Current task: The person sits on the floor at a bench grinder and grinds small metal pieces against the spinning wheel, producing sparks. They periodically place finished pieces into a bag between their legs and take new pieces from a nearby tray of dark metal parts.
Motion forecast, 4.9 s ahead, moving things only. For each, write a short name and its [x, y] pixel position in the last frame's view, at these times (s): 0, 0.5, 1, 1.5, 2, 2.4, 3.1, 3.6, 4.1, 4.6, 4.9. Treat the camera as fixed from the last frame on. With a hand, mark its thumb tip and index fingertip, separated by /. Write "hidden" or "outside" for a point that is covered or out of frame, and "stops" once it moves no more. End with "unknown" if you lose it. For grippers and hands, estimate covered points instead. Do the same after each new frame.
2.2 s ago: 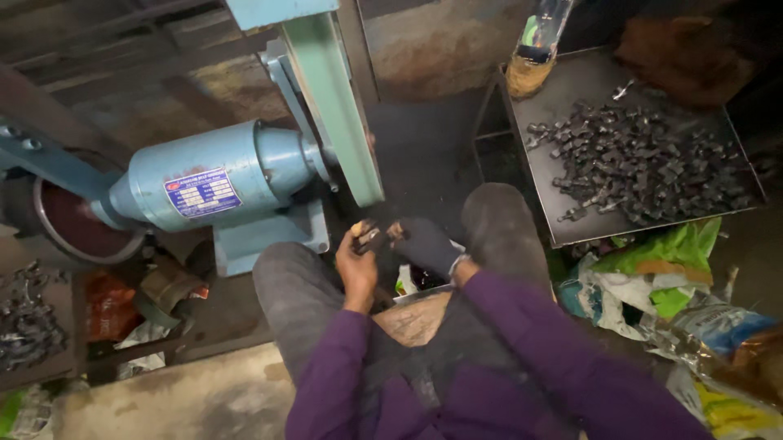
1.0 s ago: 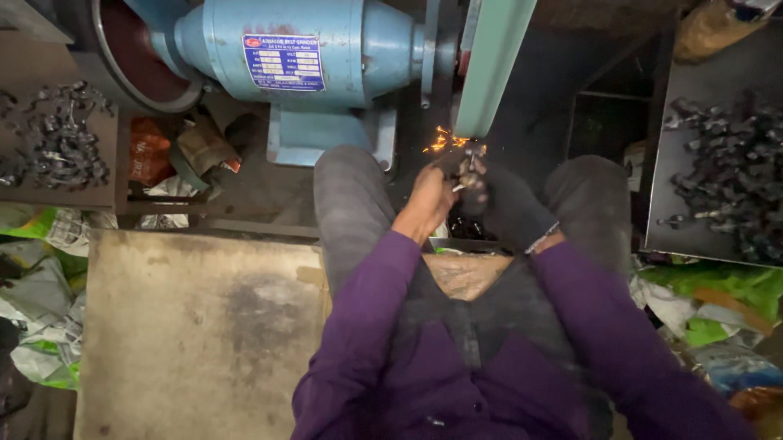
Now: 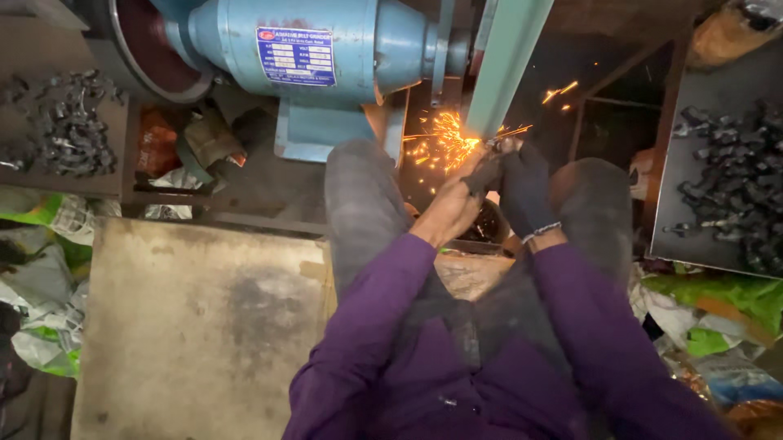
small metal piece: [492, 145] [477, 160] [474, 173] [527, 169] hidden hidden hidden hidden hidden hidden hidden
small metal piece: hidden hidden hidden hidden hidden [465, 176] [480, 152] [472, 167] [481, 154] [493, 146] [483, 160]
left hand: [484, 167]/[494, 146] [460, 173]/[469, 159] [453, 169]/[463, 159] [494, 202]/[514, 193] [491, 236]/[529, 209] [446, 190]/[453, 163] [459, 178]/[472, 164] [465, 161]/[480, 162] [471, 170]/[480, 155] [485, 174]/[493, 150] [475, 177]/[485, 157]
right hand: [507, 143]/[493, 149] [474, 172]/[467, 177] [474, 181]/[480, 173] [554, 159]/[556, 154] [689, 108]/[704, 93] [475, 195]/[479, 178] [482, 155]/[473, 164] [476, 178]/[469, 180] [486, 169]/[479, 175] [505, 144]/[494, 146] [483, 176]/[478, 175]

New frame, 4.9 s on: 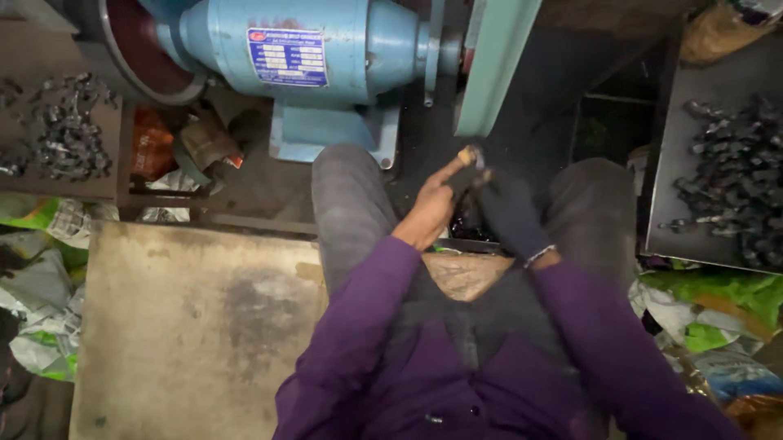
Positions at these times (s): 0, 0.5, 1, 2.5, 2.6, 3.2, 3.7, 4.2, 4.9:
small metal piece: [477, 159] [466, 151] [494, 139] hidden hidden hidden hidden hidden hidden
small metal piece: hidden hidden hidden [475, 149] [477, 148] [478, 151] [466, 177] [486, 146] [464, 160]
left hand: [469, 176]/[479, 156] [459, 162]/[471, 158] [479, 176]/[488, 147] [454, 172]/[465, 158] [460, 170]/[473, 161] [460, 162]/[479, 150] [456, 176]/[467, 160] [472, 158]/[487, 142] [453, 163]/[465, 162]
right hand: [477, 175]/[472, 174] [461, 170]/[457, 181] [504, 127]/[494, 133] [476, 153]/[469, 157] [477, 158]/[468, 160] [484, 158]/[479, 161] [470, 191]/[461, 173] [499, 151]/[487, 153] [454, 180]/[452, 191]

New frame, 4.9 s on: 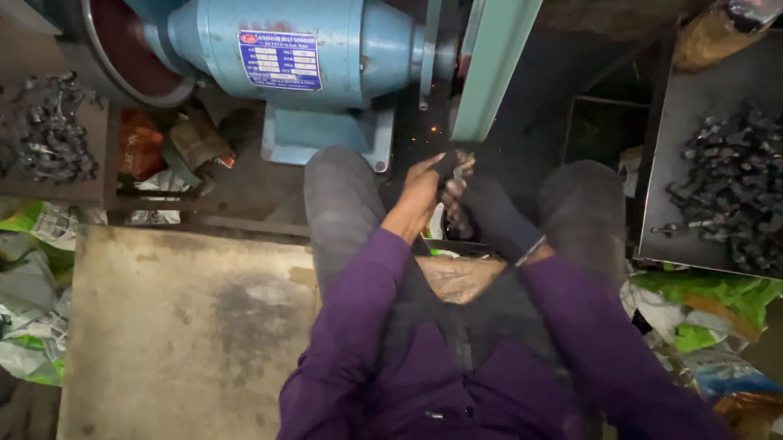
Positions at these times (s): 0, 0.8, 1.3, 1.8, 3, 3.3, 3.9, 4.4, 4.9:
small metal piece: hidden hidden hidden hidden hidden hidden hidden [477, 179] [457, 181]
pile of dark metal parts: [732, 186] [732, 186] [760, 198] [753, 207] outside [769, 209] [749, 192] stops
left hand: [448, 167]/[461, 165] [484, 285]/[517, 265] [489, 266]/[518, 246] [462, 261]/[508, 241] [462, 252]/[495, 222] [464, 250]/[492, 220] [478, 260]/[515, 234] [454, 187]/[464, 172] [447, 188]/[460, 163]
right hand: [449, 184]/[447, 196] [680, 148]/[684, 140] outside [767, 133]/outside [667, 198]/[699, 165] [678, 190]/[732, 160] [668, 145]/[676, 128] [495, 190]/[495, 178] [462, 198]/[453, 203]

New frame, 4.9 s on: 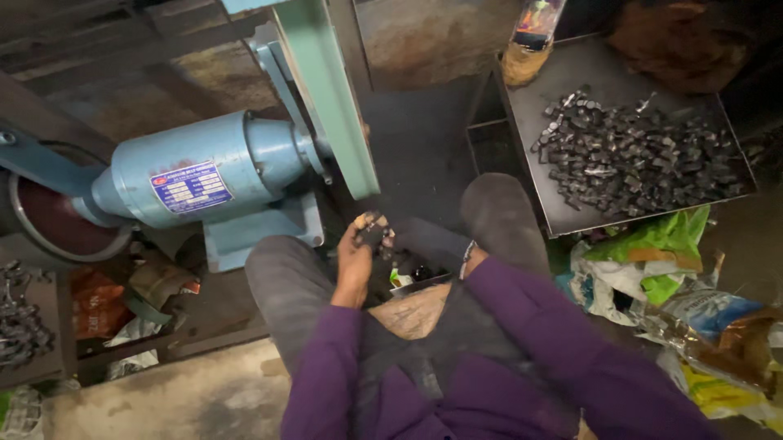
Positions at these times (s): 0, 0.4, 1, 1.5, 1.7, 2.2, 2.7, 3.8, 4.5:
small metal piece: [378, 230] [378, 228] [383, 207] [382, 217] [378, 206] [379, 215] [380, 230] [390, 200] [380, 224]
left hand: [373, 238]/[376, 214] [369, 239]/[368, 218] [379, 229]/[376, 211] [372, 227]/[385, 209] [372, 226]/[384, 208] [372, 222]/[381, 211] [360, 230]/[369, 218] [386, 225]/[387, 201] [374, 219]/[383, 212]
right hand: [384, 242]/[380, 249] [380, 234]/[381, 243] [384, 222]/[382, 211] [385, 218]/[379, 230] [385, 216]/[381, 226] [388, 224]/[383, 235] [384, 229]/[387, 218] [397, 204]/[392, 209] [373, 237]/[379, 243]

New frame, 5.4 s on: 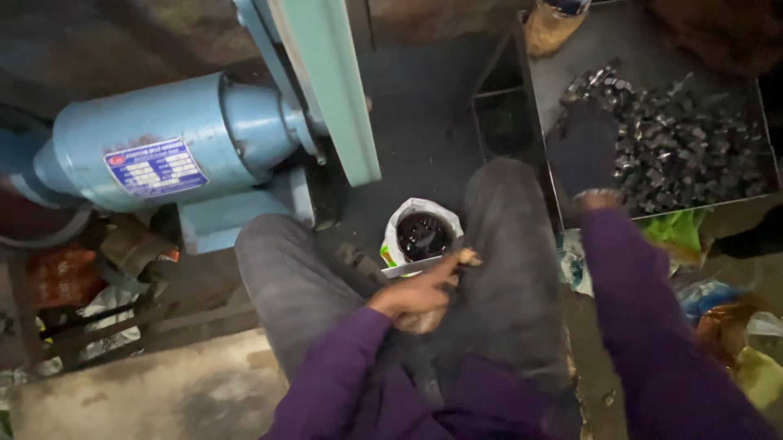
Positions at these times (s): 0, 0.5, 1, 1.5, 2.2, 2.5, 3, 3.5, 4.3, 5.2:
small metal piece: hidden [438, 154] [376, 213] [384, 188] [377, 188] [379, 187] [379, 223] [383, 188] [382, 206] hidden
left hand: [445, 299]/[471, 261] [400, 229]/[409, 202] [368, 211]/[373, 204] [377, 222]/[380, 194] [370, 218]/[377, 188] [370, 202]/[377, 183] [369, 216]/[367, 193] [380, 212]/[382, 183] [368, 205]/[376, 192] [433, 283]/[456, 252]
right hand: [553, 123]/[562, 106] [448, 148]/[446, 146] [381, 225]/[378, 235] [387, 204]/[379, 201] [385, 193]/[384, 207] [382, 189]/[375, 196] [386, 210]/[378, 211] [392, 202]/[388, 202] [381, 219]/[390, 208] [543, 135]/[557, 122]

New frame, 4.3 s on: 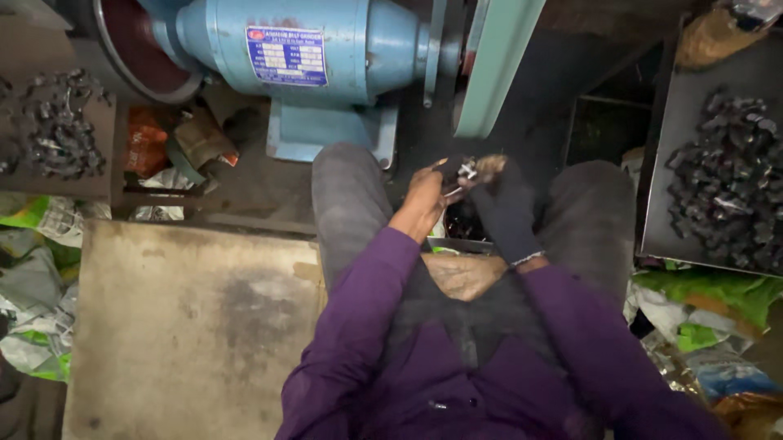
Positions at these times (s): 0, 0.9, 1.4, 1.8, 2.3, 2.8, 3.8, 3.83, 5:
small metal piece: hidden hidden [461, 178] [462, 168] [479, 156] [474, 152] [481, 150] [479, 152] [503, 147]
left hand: [450, 167]/[462, 157] [492, 260]/[526, 239] [451, 184]/[455, 168] [443, 187]/[451, 161] [455, 187]/[461, 159] [460, 156]/[477, 152] [462, 172]/[470, 150] [462, 178]/[474, 152] [470, 192]/[485, 156]
right hand: [469, 182]/[479, 174] [660, 153]/[681, 144] [476, 187]/[478, 173] [467, 181]/[461, 186] [476, 168]/[469, 164] [480, 156]/[477, 164] [494, 159]/[483, 160] [489, 166]/[481, 165] [513, 135]/[500, 137]

